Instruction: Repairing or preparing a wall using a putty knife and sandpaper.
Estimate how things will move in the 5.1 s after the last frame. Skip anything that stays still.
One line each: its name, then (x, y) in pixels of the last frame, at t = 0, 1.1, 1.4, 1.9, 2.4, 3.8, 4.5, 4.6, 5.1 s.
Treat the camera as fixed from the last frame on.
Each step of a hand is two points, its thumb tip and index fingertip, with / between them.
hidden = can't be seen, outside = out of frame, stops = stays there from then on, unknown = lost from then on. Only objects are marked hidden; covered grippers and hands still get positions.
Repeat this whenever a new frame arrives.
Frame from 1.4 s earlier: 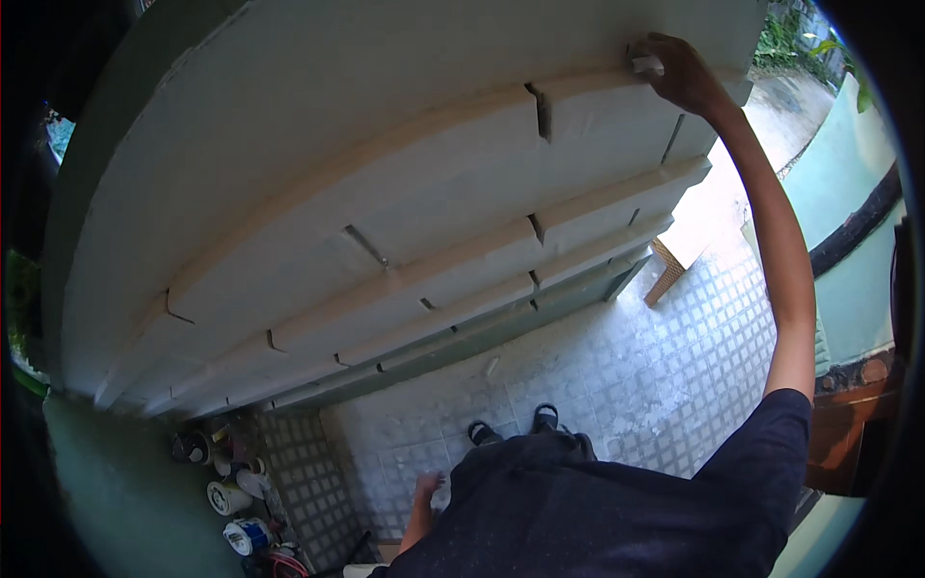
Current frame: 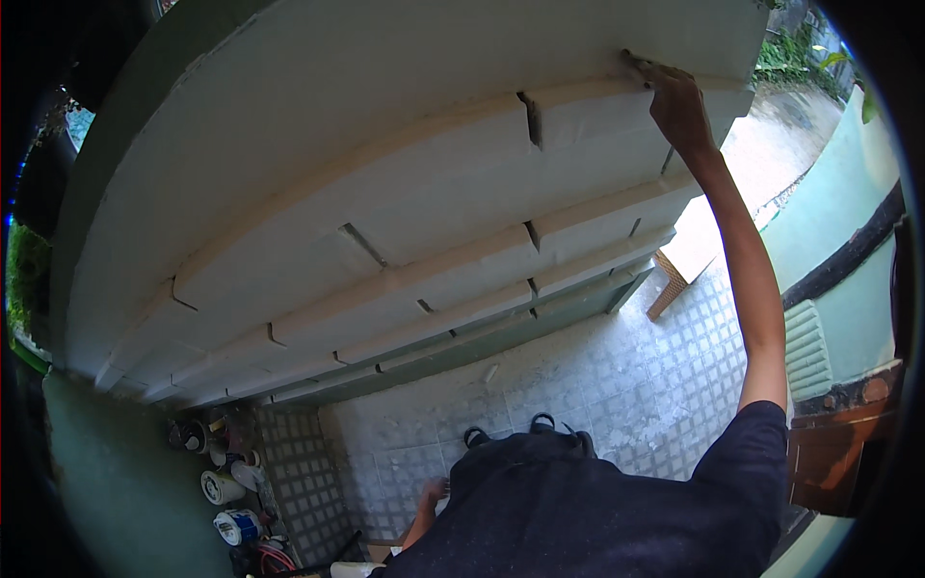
folded sandpaper: (637, 66) (639, 83) (570, 89) (547, 87) (490, 100) (444, 114) (456, 105) (466, 102) (473, 107)
left hand: (444, 482)/(449, 483) (457, 488)/(461, 477) (453, 490)/(452, 480) (448, 489)/(447, 483) (424, 477)/(429, 478) (410, 495)/(410, 490) (409, 489)/(417, 490) (412, 488)/(418, 490) (406, 494)/(415, 495)
right hand: (665, 84)/(640, 63) (639, 97)/(635, 73) (572, 95)/(569, 80) (548, 81)/(547, 78) (477, 102)/(481, 103) (423, 118)/(423, 114) (465, 136)/(470, 101) (472, 131)/(473, 102) (497, 118)/(468, 106)

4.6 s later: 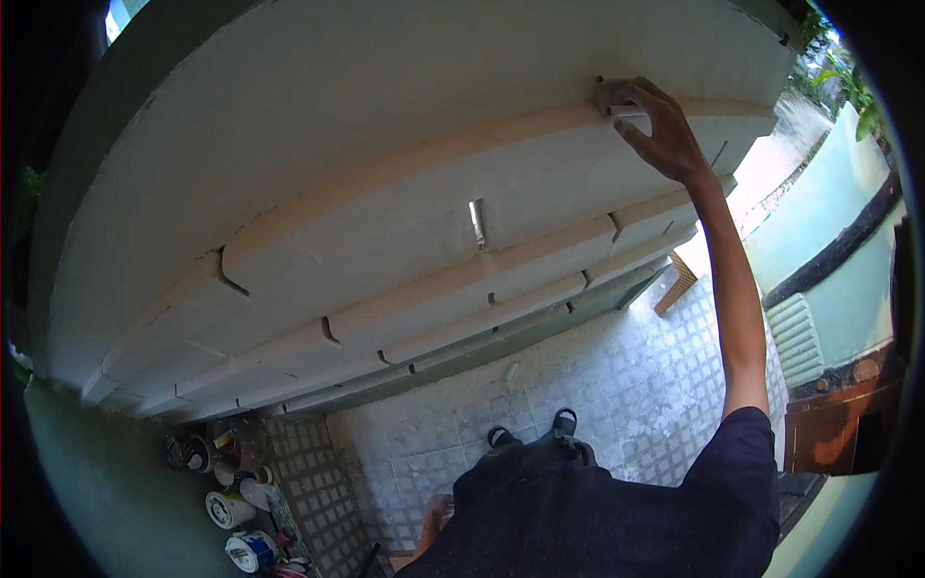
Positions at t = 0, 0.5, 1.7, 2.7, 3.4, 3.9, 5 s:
folded sandpaper: (617, 100) (620, 105) (616, 100) (568, 110) (634, 97) (569, 106) (588, 100)
right hand: (622, 126)/(620, 101) (641, 119)/(615, 103) (626, 107)/(617, 96) (586, 112)/(572, 102) (650, 110)/(633, 92) (598, 112)/(585, 100) (615, 106)/(595, 95)

